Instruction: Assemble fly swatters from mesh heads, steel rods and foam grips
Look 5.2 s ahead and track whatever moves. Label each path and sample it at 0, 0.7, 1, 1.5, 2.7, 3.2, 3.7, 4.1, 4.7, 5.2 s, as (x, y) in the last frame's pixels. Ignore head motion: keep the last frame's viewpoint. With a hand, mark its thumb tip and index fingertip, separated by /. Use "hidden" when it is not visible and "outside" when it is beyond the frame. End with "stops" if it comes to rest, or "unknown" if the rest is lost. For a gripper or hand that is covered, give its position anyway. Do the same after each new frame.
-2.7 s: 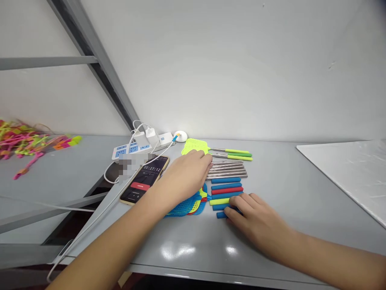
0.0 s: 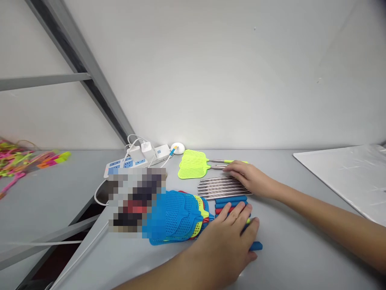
blue foam grip: (251, 246) (251, 246) (248, 243) (247, 240) (252, 241) (242, 239) (233, 238) stops
neon yellow mesh head: (193, 168) (193, 168) (193, 168) (193, 168) (193, 168) (215, 157) (250, 243) outside outside outside
steel rod: (217, 168) (217, 168) (217, 168) (217, 168) hidden (243, 158) (255, 173) (268, 190) (298, 229) hidden
neon yellow foam grip: (241, 170) (241, 170) (241, 170) (241, 170) (241, 170) (275, 165) (323, 210) outside outside (307, 223)
left hand: (260, 255)/(259, 221) (259, 254)/(255, 216) (257, 250)/(252, 213) (255, 246)/(248, 211) (257, 247)/(254, 214) (276, 274)/(268, 228) (238, 235)/(203, 196) outside/(222, 288) outside/(153, 263) outside/(174, 257)
right hand: (233, 171)/(224, 173) (266, 164)/(249, 163) (261, 167)/(245, 165) (226, 182)/(220, 177) (210, 168)/(210, 168) (238, 160)/(233, 160) (288, 240)/(284, 248) outside (289, 244)/(283, 256) outside

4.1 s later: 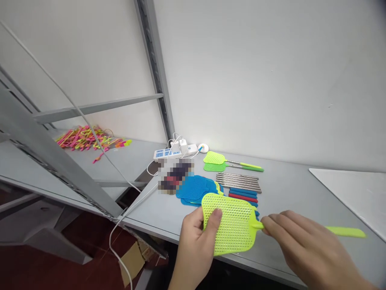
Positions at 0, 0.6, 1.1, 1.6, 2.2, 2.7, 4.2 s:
neon yellow mesh head: (229, 225) (192, 217) (208, 222) (197, 185) (191, 186) (197, 184) (197, 184)
steel rod: (269, 178) (285, 201) hidden hidden hidden hidden hidden
neon yellow foam grip: (344, 232) (340, 199) (290, 195) (257, 192) (248, 189) (277, 231) (222, 238)
left hand: (224, 207)/(229, 210) (189, 206)/(189, 201) (201, 208)/(201, 202) (177, 206)/(175, 197) (183, 205)/(186, 201) (281, 249)/(281, 228) (208, 225)/(225, 247)
right hand: (278, 233)/(260, 225) (277, 207)/(269, 207) (242, 225)/(234, 220) (218, 185)/(220, 190) (208, 188)/(211, 191) (328, 192)/(325, 220) (245, 260)/(246, 276)

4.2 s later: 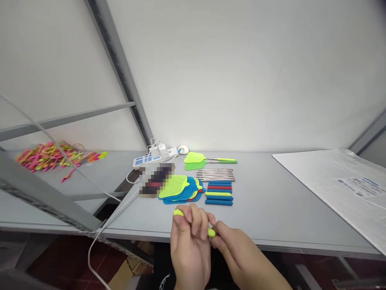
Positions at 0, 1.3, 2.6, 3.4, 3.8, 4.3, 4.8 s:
steel rod: hidden hidden (236, 198) (261, 176) (252, 186) (284, 189) (277, 207)
neon yellow foam grip: (195, 223) (179, 202) hidden (225, 213) (224, 205) (222, 206) (221, 207)
left hand: (178, 213)/(193, 227) (156, 179)/(160, 201) (221, 208)/(204, 221) (217, 216)/(219, 216) (216, 207)/(216, 207) (212, 207)/(214, 201) (214, 209)/(215, 204)
right hand: (215, 236)/(216, 249) (192, 207)/(199, 215) (261, 202)/(262, 209) (269, 185)/(263, 183) (264, 193)/(259, 187) (287, 185)/(295, 181) (274, 188)/(272, 182)

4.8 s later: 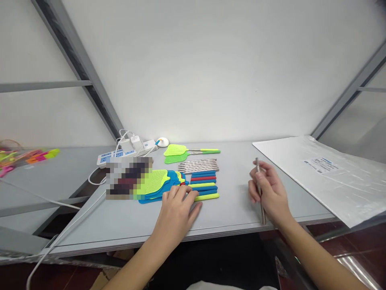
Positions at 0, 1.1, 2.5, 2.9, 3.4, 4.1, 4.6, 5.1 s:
steel rod: (261, 191) (202, 216) (194, 158) stops
neon yellow mesh head: (176, 150) (176, 150) (176, 150) hidden hidden (178, 143) (201, 140) (182, 190)
steel rod: (194, 150) (194, 150) (194, 150) hidden hidden (196, 145) (221, 149) hidden
neon yellow foam grip: (210, 150) (210, 150) hidden hidden hidden (221, 147) hidden hidden
left hand: (198, 202)/(199, 197) (192, 212)/(192, 221) (196, 205)/(196, 213) (212, 210)/(214, 191) (228, 201)/(216, 176) (225, 189)/(215, 168) (227, 192)/(220, 171) (175, 195)/(170, 183)
right hand: (257, 173)/(254, 167) (222, 217)/(218, 217) (196, 151)/(195, 147) unknown

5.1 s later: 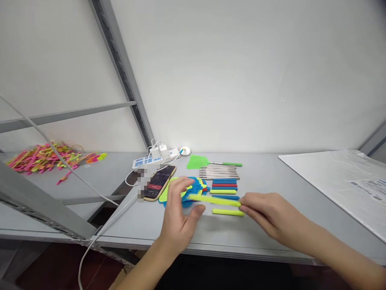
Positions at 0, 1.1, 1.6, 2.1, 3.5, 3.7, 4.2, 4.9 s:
neon yellow mesh head: (208, 199) (195, 214) (177, 188) stops
steel rod: hidden (228, 231) (194, 183) (195, 185) hidden (201, 195) (215, 180) (210, 184)
neon yellow foam grip: hidden (265, 211) (227, 180) (230, 180) (241, 230) (282, 199) (227, 215) (225, 207)
left hand: (201, 203)/(196, 190) (184, 201)/(192, 207) (161, 194)/(163, 199) (177, 197)/(177, 205) (221, 229)/(218, 234) (193, 201)/(185, 214) (202, 190)/(201, 197) (197, 195)/(199, 199)
right hand: (243, 207)/(247, 217) (222, 221)/(217, 222) (188, 185)/(198, 188) (190, 187)/(200, 189) (242, 229)/(255, 244) (274, 206)/(283, 213) (231, 220)/(221, 213) (231, 208)/(227, 204)

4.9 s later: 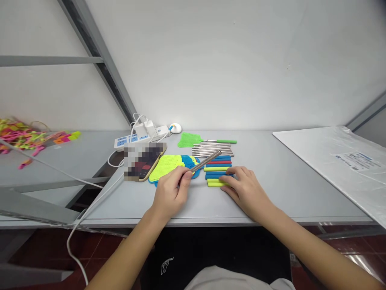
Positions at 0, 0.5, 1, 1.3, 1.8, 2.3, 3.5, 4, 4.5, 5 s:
neon yellow foam grip: (216, 180) (216, 180) (216, 180) (216, 180) (216, 180) (216, 180) (216, 180) (229, 172) (227, 162) (227, 162)
steel rod: (203, 163) (215, 172) (230, 147) (215, 132) (204, 135) (211, 134) stops
neon yellow foam grip: (218, 184) (224, 184) (224, 184) (225, 174) (216, 169) (224, 154) (224, 154) (230, 168) (228, 174) (220, 184)
green fly swatter: (204, 141) (204, 141) (204, 141) (204, 141) (204, 141) (200, 141) (231, 120) (250, 142) (239, 148) (240, 157)
left hand: (189, 174)/(191, 178) (198, 182)/(200, 185) (226, 157)/(224, 155) (232, 174)/(232, 167) (225, 179)/(226, 179) (223, 147)/(215, 139) (239, 193)/(233, 168) (235, 181)/(226, 161) (235, 181)/(225, 157) (229, 155)/(217, 140)
right hand: (224, 185)/(220, 181) (221, 187)/(220, 172) (244, 164)/(236, 158) (230, 138)/(226, 140) (217, 138)/(212, 142) (225, 136)/(221, 140) (249, 134)/(247, 134) (261, 161)/(260, 158) (252, 169)/(250, 165) (251, 180)/(250, 172)

